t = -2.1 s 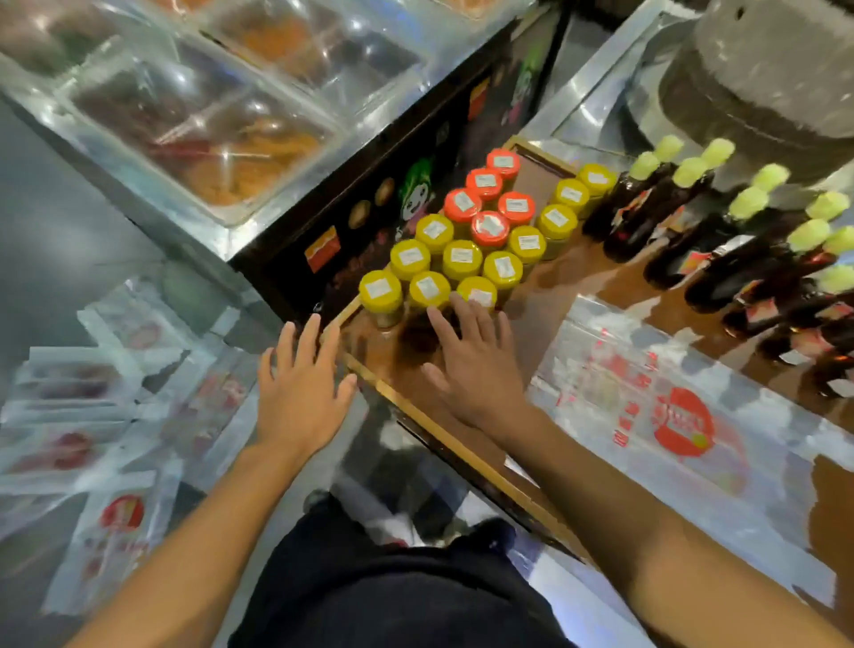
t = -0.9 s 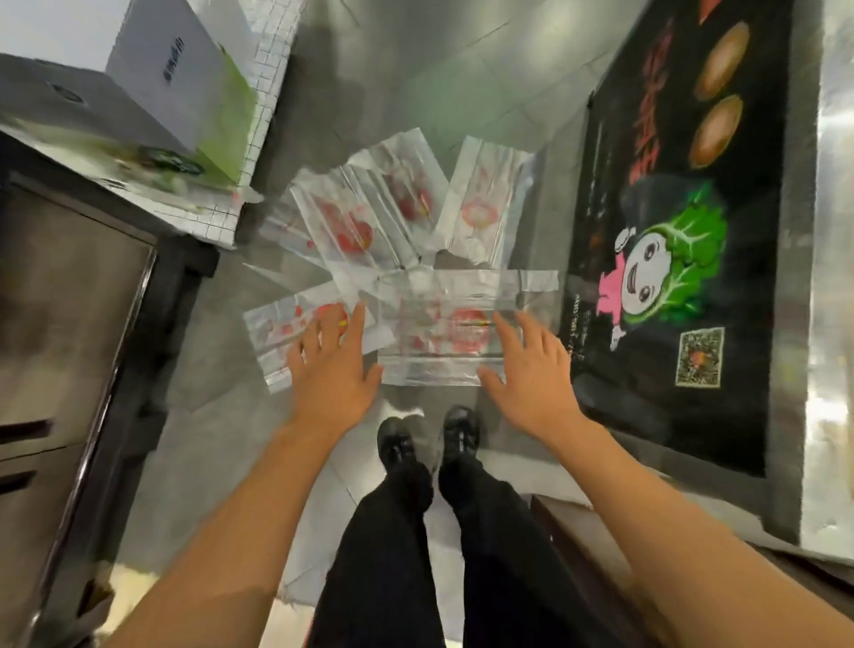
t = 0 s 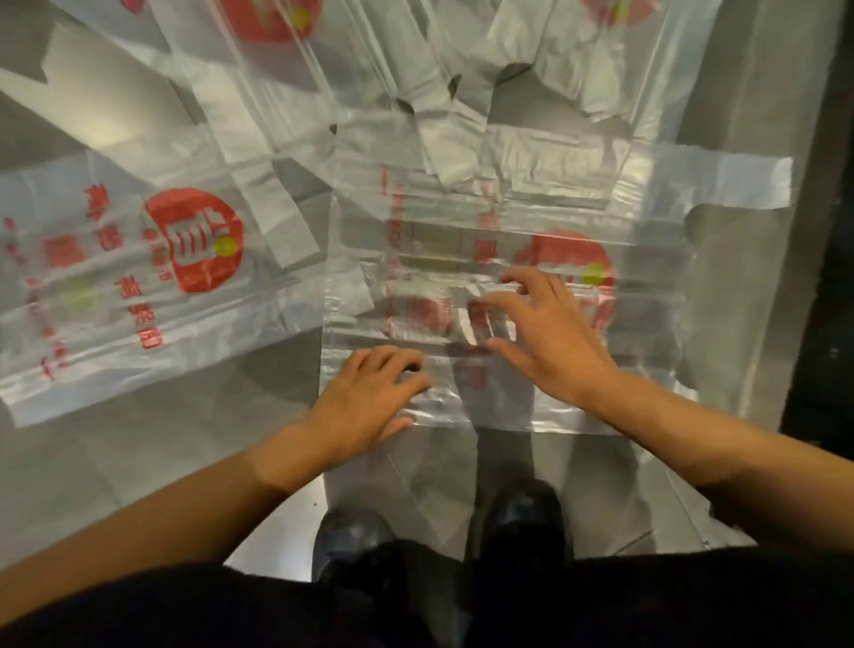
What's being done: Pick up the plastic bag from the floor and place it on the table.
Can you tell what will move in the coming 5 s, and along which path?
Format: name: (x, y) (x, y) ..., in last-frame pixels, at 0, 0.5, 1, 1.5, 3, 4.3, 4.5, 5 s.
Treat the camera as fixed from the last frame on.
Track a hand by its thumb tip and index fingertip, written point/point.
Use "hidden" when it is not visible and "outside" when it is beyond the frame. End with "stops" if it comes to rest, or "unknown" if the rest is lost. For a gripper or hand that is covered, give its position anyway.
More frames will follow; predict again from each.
translucent plastic bag with red logo: (514, 287) (489, 323) (460, 367) (436, 334) hidden hidden hidden hidden
translucent plastic bag with red logo: (147, 274) (147, 274) (139, 268) (38, 267) hidden hidden hidden hidden
left hand: (415, 432)/(425, 390) (377, 374)/(376, 376) (329, 415)/(347, 395) (301, 363)/(318, 334) unknown
right hand: (490, 344)/(482, 301) (328, 304)/(315, 282) (217, 348)/(184, 320) (124, 227)/(114, 230) unknown

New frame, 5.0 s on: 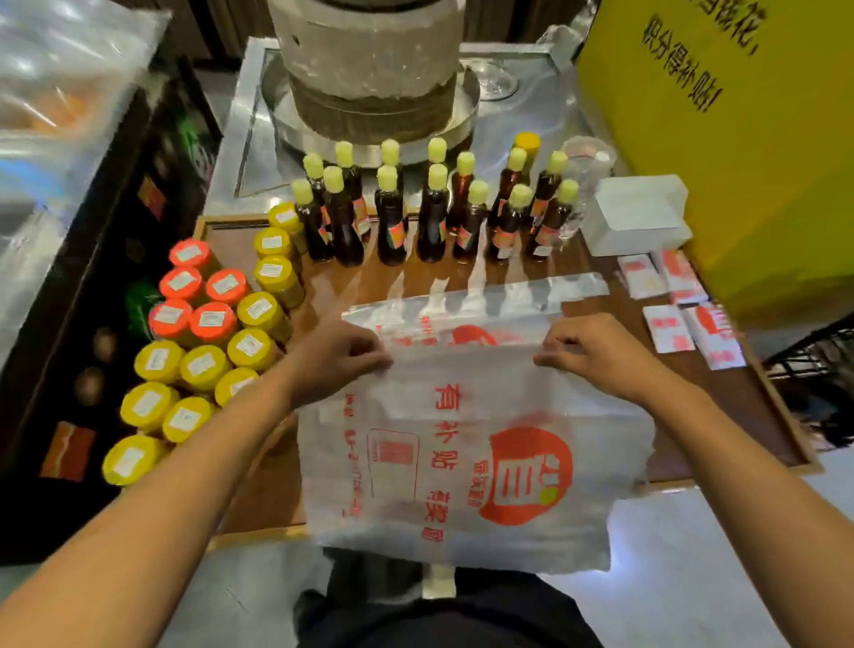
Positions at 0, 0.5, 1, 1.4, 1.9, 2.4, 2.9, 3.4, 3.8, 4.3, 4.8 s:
translucent plastic bag with red logo: (467, 454) (501, 425) (475, 395) (476, 390) (464, 370) stops
left hand: (391, 359)/(383, 374) (430, 325)/(437, 332) (400, 293)/(398, 291) (417, 306)/(411, 289) (342, 422)/(299, 390) outside outside unknown
right hand: (533, 360)/(551, 363) (532, 320)/(534, 322) (506, 286)/(496, 279) (496, 299)/(495, 279) (387, 396)/(376, 354) outside outside outside outside outside outside

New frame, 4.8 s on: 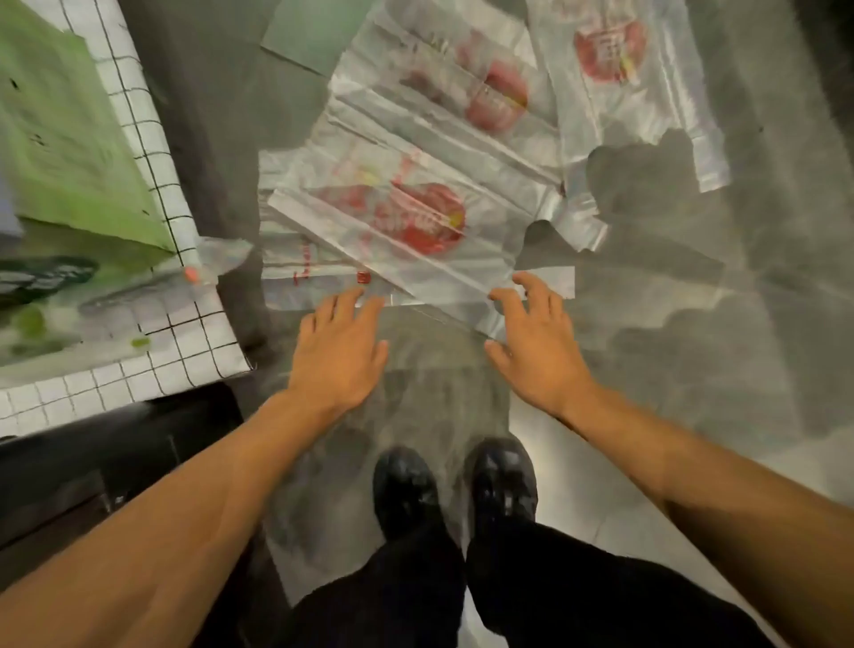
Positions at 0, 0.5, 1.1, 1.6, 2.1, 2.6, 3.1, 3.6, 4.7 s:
pair of translucent plastic bags with red logos: (400, 220) (400, 220) (395, 215) (427, 264) hidden hidden hidden hidden hidden
left hand: (383, 339)/(377, 295) (382, 299)/(373, 275) (373, 290)/(370, 289) (377, 290)/(377, 278) unknown
right hand: (490, 343)/(494, 294) (433, 322)/(433, 279) (461, 273)/(464, 273) (525, 230)/(518, 242) unknown

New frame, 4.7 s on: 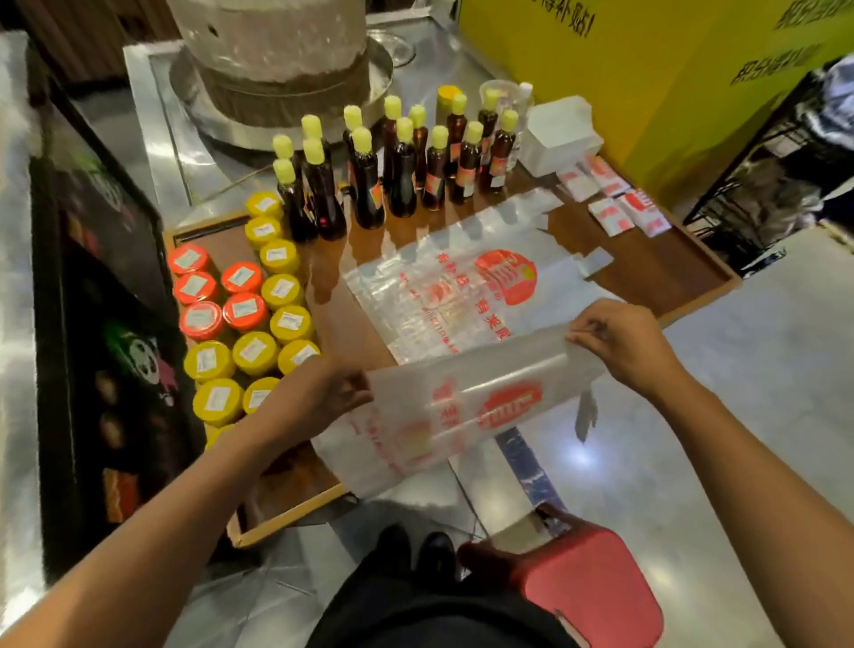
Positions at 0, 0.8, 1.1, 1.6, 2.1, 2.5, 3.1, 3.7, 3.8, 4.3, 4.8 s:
pair of translucent plastic bags with red logos: (467, 408) (488, 305) (489, 293) (470, 292) (481, 280) (481, 280) hidden hidden hidden hidden hidden
left hand: (370, 395)/(363, 395) (403, 280)/(408, 275) (401, 268)/(404, 265) (384, 276)/(382, 255) (412, 318)/(381, 299) (329, 450)/(274, 446) outside outside unknown
right hand: (571, 338)/(576, 336) (543, 230)/(546, 232) (523, 225)/(523, 228) (489, 225)/(482, 209) (446, 263)/(432, 236) (372, 351)/(342, 318) outside outside outside unknown

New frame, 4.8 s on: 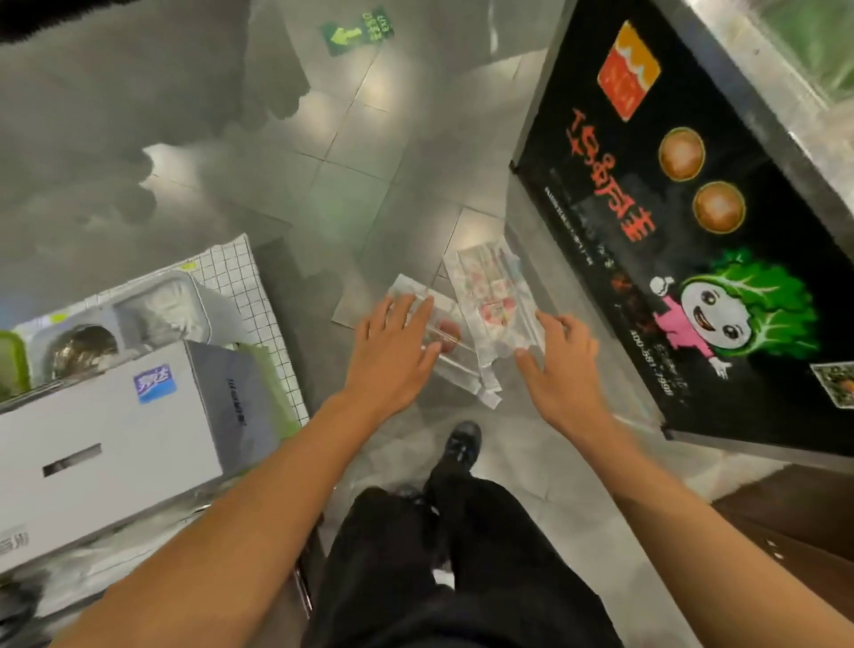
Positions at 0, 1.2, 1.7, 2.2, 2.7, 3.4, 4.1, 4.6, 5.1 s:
translucent plastic bag with red logo: (440, 331) (425, 328) (427, 326) (449, 338) (494, 348) (577, 361) outside outside outside
translucent plastic bag with red logo: (491, 297) (495, 296) (497, 298) (485, 304) (535, 265) (694, 371) outside outside hidden
left hand: (436, 336)/(426, 290) (427, 373)/(435, 354) (428, 354)/(432, 349) (452, 341)/(458, 319) (466, 338)/(466, 307) (638, 351)/(624, 345) outside outside outside
right hand: (519, 350)/(539, 314) (464, 345)/(476, 332) (478, 334)/(481, 337) (503, 315)/(508, 318) (574, 308)/(584, 315) (824, 446)/(810, 470) outside outside outside

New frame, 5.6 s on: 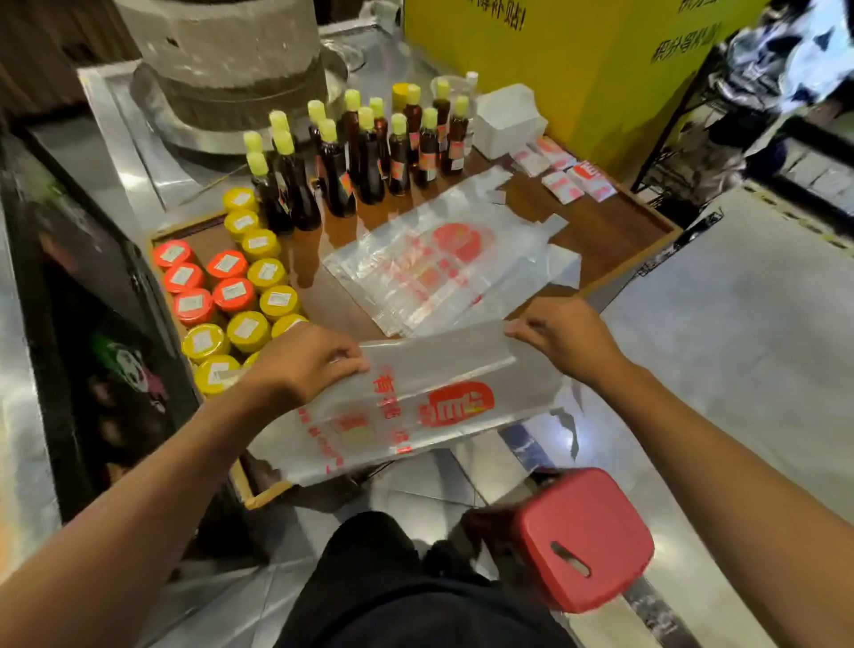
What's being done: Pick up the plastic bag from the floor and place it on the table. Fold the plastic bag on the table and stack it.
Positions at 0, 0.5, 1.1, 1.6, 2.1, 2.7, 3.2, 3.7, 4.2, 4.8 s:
translucent plastic bag with red logo: (414, 401) (443, 298) (467, 251) (456, 275) (452, 276) (452, 276) (452, 276) (451, 276) (462, 268) (457, 275)
left hand: (372, 361)/(359, 370) (398, 266)/(384, 267) (406, 227)/(409, 220) (384, 246)/(384, 244) (447, 259)/(429, 257) (446, 268)/(424, 255) (443, 270)/(427, 258) (440, 273)/(421, 258) (481, 281)/(477, 280) (488, 314)/(471, 292)
right hand: (507, 327)/(528, 335) (526, 234)/(528, 237) (500, 185)/(496, 184) (474, 207)/(471, 207) (459, 249)/(452, 241) (456, 260)/(447, 243) (458, 258)/(454, 245) (451, 287)/(440, 268) (462, 253)/(466, 254) (469, 281)/(464, 281)

